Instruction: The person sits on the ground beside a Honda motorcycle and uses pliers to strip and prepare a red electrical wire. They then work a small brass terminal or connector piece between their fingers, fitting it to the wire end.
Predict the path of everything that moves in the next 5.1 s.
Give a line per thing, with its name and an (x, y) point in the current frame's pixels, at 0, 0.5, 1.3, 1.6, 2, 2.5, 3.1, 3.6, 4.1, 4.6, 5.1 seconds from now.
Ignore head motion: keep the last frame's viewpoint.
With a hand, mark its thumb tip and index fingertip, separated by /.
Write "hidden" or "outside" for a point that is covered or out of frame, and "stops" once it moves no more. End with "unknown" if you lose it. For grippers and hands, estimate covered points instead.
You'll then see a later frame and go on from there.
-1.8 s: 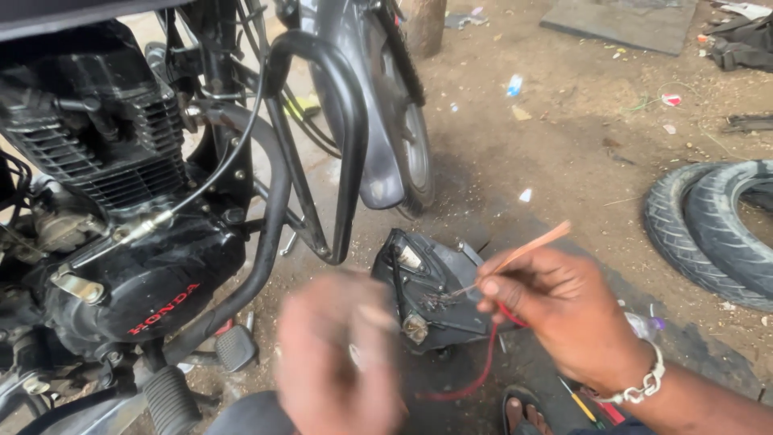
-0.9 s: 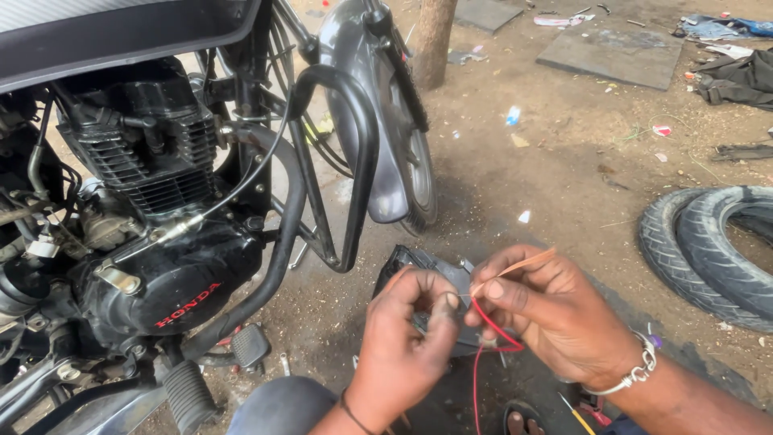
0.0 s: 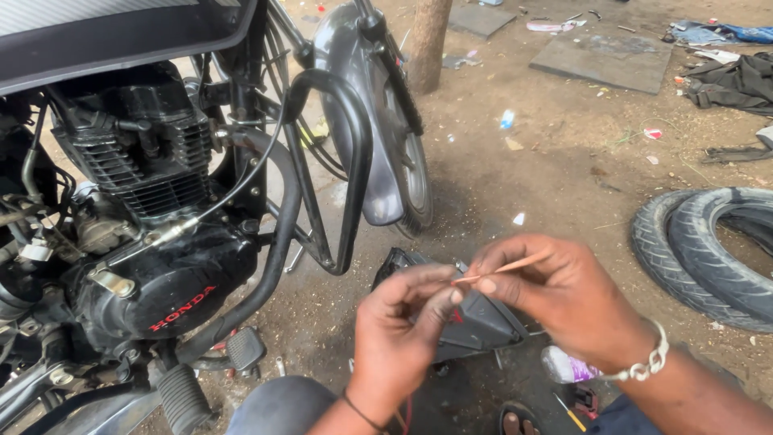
red wire with copper strands and white connector: (459, 308) (449, 305) (458, 397) (461, 337) (508, 350) (467, 349) (421, 320) (438, 387) (426, 384) (432, 374) (432, 364)
left hand: (456, 300)/(451, 272) (437, 289)/(428, 251) (460, 276)/(454, 257) (439, 274)/(438, 254) (411, 265)/(412, 260) (385, 249)/(375, 276) (384, 247)/(378, 285) (410, 286)/(398, 287) (429, 360)/(417, 290) (390, 320)/(403, 310) (384, 317)/(404, 304)
right hand: (487, 289)/(479, 279) (466, 314)/(462, 307) (468, 263)/(442, 239) (463, 267)/(441, 244) (463, 281)/(452, 255) (449, 282)/(439, 267) (438, 303)/(439, 296) (426, 360)/(409, 367) (420, 324)/(405, 315) (431, 342)/(407, 359) (444, 308)/(421, 337)

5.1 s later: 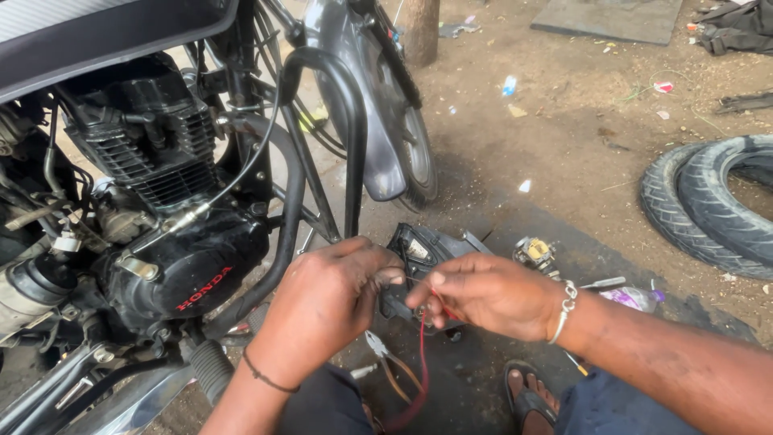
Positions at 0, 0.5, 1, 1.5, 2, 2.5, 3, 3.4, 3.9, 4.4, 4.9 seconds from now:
red wire with copper strands and white connector: (425, 324) (460, 343) (440, 314) (439, 338) (429, 322) (418, 278) (450, 253) (478, 240) (497, 209) (481, 255) (450, 293)
left hand: (375, 282)/(393, 268) (368, 286)/(386, 265) (370, 263)/(362, 257) (356, 270)/(353, 258) (349, 266)/(344, 254) (318, 242)/(336, 229) (331, 232)/(317, 229) (361, 211)/(347, 210) (382, 164)/(369, 187) (402, 208)/(406, 193) (427, 209)/(429, 197)
right hand: (436, 271)/(416, 301) (428, 314)/(413, 323) (451, 312)/(430, 320) (460, 345)/(437, 347) (443, 335)/(441, 334) (431, 279)/(449, 270) (478, 259)/(447, 264) (500, 249)/(481, 245) (522, 222)/(515, 215) (499, 265)/(485, 266) (619, 224)/(588, 189)

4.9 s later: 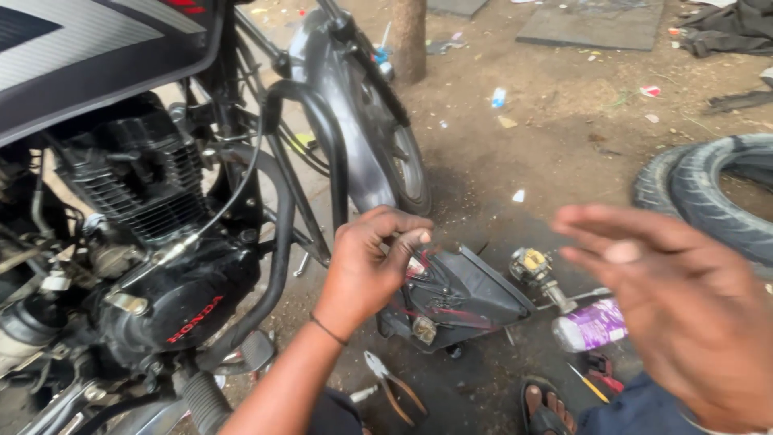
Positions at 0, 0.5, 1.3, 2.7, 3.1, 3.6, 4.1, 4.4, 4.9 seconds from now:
red wire with copper strands and white connector: (449, 314) (453, 320) (459, 292) (424, 310) (469, 311) (452, 274) (452, 311) (498, 296) (449, 264)
left hand: (424, 232)/(425, 219) (417, 247)/(419, 235) (422, 258)/(422, 248) (402, 233)/(395, 233) (408, 229)/(396, 232) (408, 227)/(396, 238) (412, 225)/(398, 237) (405, 218)/(389, 238) (413, 227)/(397, 243)
right hand: (611, 245)/(580, 210) (436, 285)/(418, 295) (438, 289)/(440, 270) (421, 265)/(436, 250) (437, 265)/(465, 258) (445, 269)/(437, 264) (440, 263)/(463, 257) (453, 253)/(441, 244) (448, 275)/(449, 264)

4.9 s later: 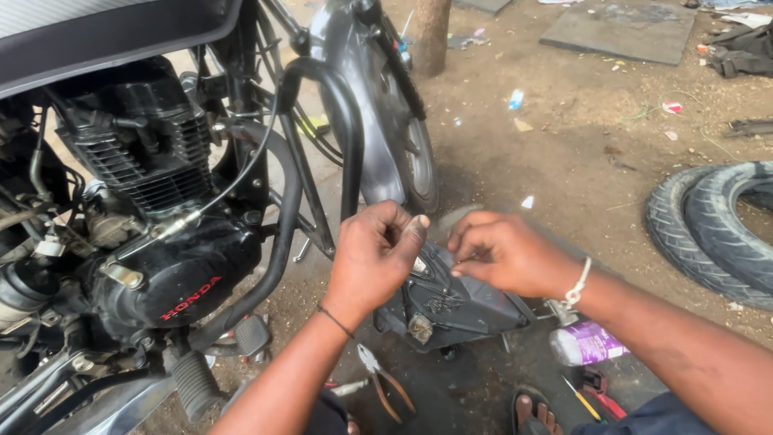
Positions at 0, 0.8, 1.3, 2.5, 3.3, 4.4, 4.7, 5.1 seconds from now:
red wire with copper strands and white connector: (459, 263) (463, 310) (470, 322) (554, 302) (547, 327) (485, 273) (408, 356) (398, 334)
small brass tube piece: hidden hidden hidden hidden hidden hidden (353, 259) (316, 254)
left hand: (425, 222)/(407, 238) (423, 218)/(404, 237) (400, 218)/(382, 238) (411, 334)/(411, 324) (415, 337)/(420, 329) (383, 274)/(393, 261) (345, 266)/(360, 250) (302, 259)/(322, 253)
right hand: (456, 274)/(458, 263) (460, 255)/(443, 266) (430, 255)/(415, 270) (549, 260)/(541, 260) (539, 294)/(533, 295) (520, 260)/(512, 252) (462, 309)/(457, 296) (415, 318)/(416, 312)

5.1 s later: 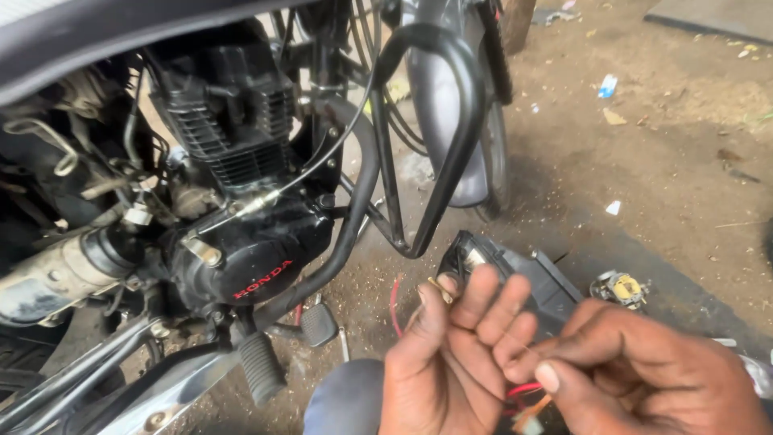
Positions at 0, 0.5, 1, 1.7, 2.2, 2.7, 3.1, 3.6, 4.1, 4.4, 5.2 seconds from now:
red wire with copper strands and white connector: (525, 390) (582, 383) (502, 333) (575, 391) (568, 387) (510, 327) (526, 412) (521, 386) (510, 381) (507, 383) (505, 375)
small brass tube piece: (442, 291) (448, 281) (453, 284) (455, 293) (459, 294) (470, 289) (479, 291) (477, 290) (478, 288) (479, 286) (473, 283)
left hand: (423, 293)/(452, 292) (429, 279)/(459, 284) (422, 280)/(465, 278) (428, 288)/(467, 288) (434, 289)/(472, 285) (452, 292)/(475, 284) (464, 296)/(487, 278) (461, 298)/(482, 275) (463, 298)/(481, 274) (470, 297)/(488, 275) (459, 294)/(476, 272)
right hand: (546, 375)/(550, 369) (546, 360)/(532, 351) (541, 371)/(562, 366) (541, 385)/(545, 379) (539, 372)/(542, 370) (518, 358)/(534, 358) (523, 352)/(530, 346) (510, 327)/(504, 307) (506, 321)/(508, 308) (505, 316)/(502, 302) (512, 313)/(505, 289)

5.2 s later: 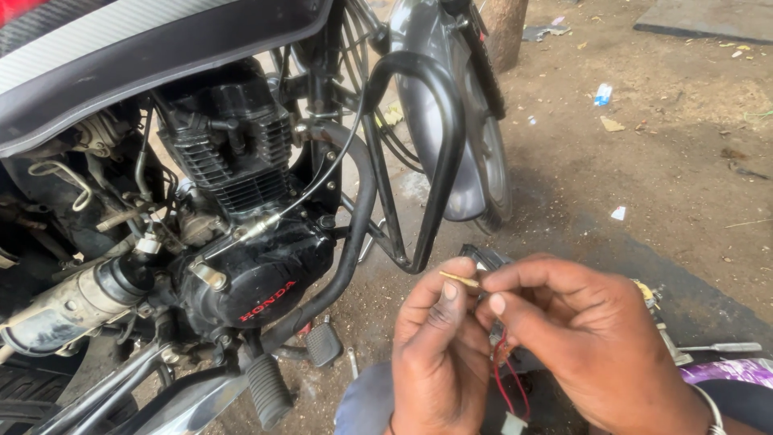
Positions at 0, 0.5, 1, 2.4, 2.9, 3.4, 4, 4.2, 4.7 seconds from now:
right hand: (502, 308)/(495, 287) (504, 303)/(497, 286) (498, 303)/(494, 289) (494, 299)/(493, 294) (497, 297)/(495, 291) (488, 296)/(491, 292) stops

